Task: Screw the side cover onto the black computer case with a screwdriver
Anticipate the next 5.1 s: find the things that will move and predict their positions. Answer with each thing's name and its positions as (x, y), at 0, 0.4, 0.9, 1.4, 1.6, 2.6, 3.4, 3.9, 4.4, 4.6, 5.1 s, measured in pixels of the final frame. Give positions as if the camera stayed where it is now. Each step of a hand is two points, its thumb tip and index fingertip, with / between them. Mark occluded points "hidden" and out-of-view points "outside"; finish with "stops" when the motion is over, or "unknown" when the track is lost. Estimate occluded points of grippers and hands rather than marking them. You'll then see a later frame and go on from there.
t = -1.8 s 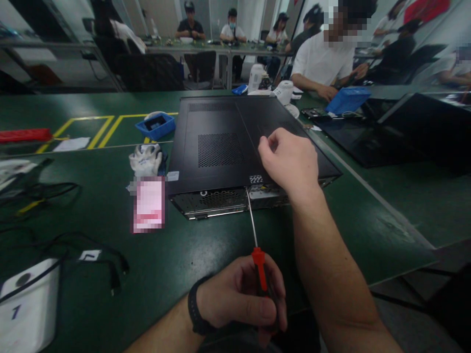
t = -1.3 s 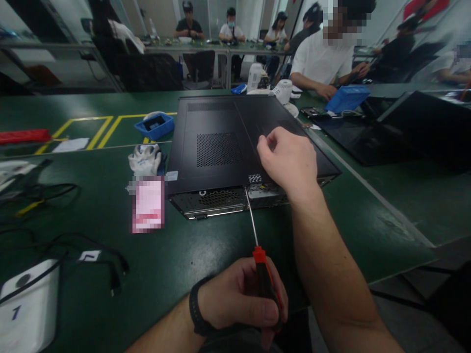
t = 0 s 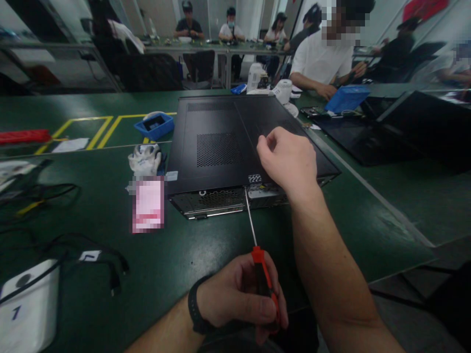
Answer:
left hand: (267, 313)/(275, 289) (270, 324)/(277, 301) (271, 321)/(280, 301) (271, 321)/(289, 301) (270, 325)/(276, 299) (276, 321)/(294, 299) (273, 322)/(281, 299) (277, 319)/(288, 300) (276, 318)/(287, 298) (271, 322)/(277, 297) (276, 320)/(281, 301)

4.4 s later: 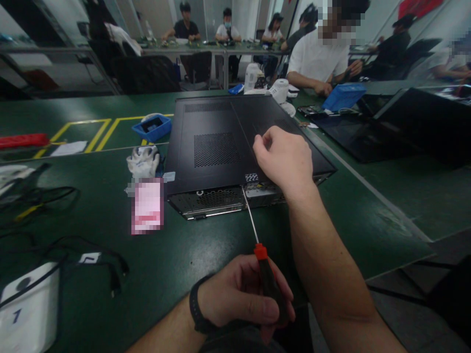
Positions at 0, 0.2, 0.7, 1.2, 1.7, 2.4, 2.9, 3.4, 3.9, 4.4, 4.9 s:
left hand: (274, 315)/(285, 295) (269, 318)/(276, 294) (274, 316)/(280, 298) (276, 316)/(286, 299) (274, 319)/(292, 295) (274, 318)/(287, 299) (274, 314)/(278, 299) (275, 318)/(282, 294) (277, 320)/(291, 294) (277, 312)/(280, 291) (276, 316)/(292, 299)

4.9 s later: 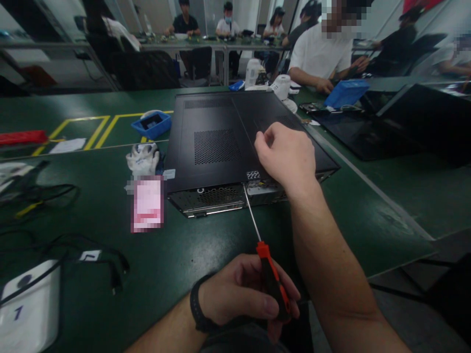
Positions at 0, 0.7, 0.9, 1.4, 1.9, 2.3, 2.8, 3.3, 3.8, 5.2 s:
left hand: (278, 315)/(294, 298) (278, 314)/(293, 294) (278, 313)/(285, 296) (279, 315)/(296, 289) (277, 315)/(283, 294) (280, 316)/(289, 295) (275, 311)/(291, 293) (276, 312)/(281, 288) (278, 316)/(284, 297) (273, 317)/(279, 294)

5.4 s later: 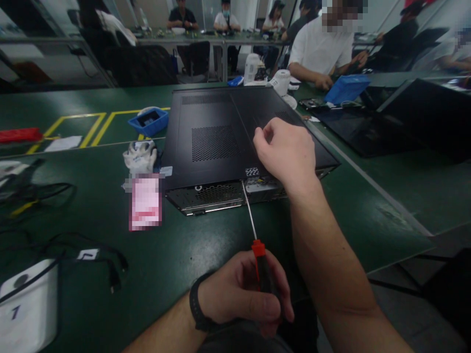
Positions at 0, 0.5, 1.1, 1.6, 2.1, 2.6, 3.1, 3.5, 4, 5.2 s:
left hand: (274, 309)/(284, 288) (278, 319)/(280, 291) (277, 315)/(292, 293) (276, 314)/(277, 290) (278, 316)/(293, 294) (274, 316)/(280, 286) (278, 316)/(278, 290) (278, 320)/(287, 292) (275, 320)/(281, 290) (276, 312)/(280, 292)

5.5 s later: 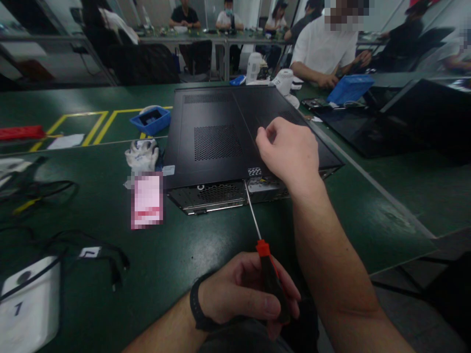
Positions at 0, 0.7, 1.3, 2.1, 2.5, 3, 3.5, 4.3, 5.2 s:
left hand: (279, 313)/(292, 295) (279, 312)/(286, 297) (280, 309)/(289, 290) (279, 311)/(286, 290) (276, 320)/(279, 294) (279, 309)/(296, 296) (280, 312)/(279, 292) (276, 318)/(279, 294) (280, 315)/(287, 294)

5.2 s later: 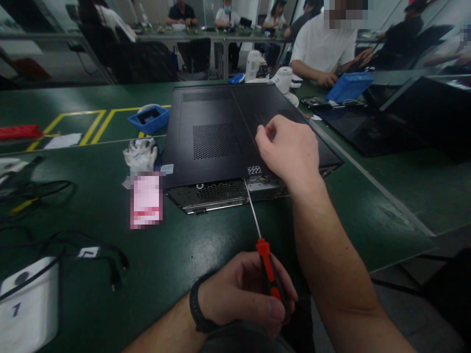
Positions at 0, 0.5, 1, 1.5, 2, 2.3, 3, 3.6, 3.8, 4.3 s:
left hand: (280, 313)/(287, 293) (283, 310)/(286, 291) (282, 317)/(282, 293) (282, 314)/(291, 293) (280, 314)/(281, 292) (281, 318)/(297, 295) (283, 317)/(295, 295) (282, 310)/(290, 291) (280, 316)/(295, 297) (281, 315)/(283, 296)

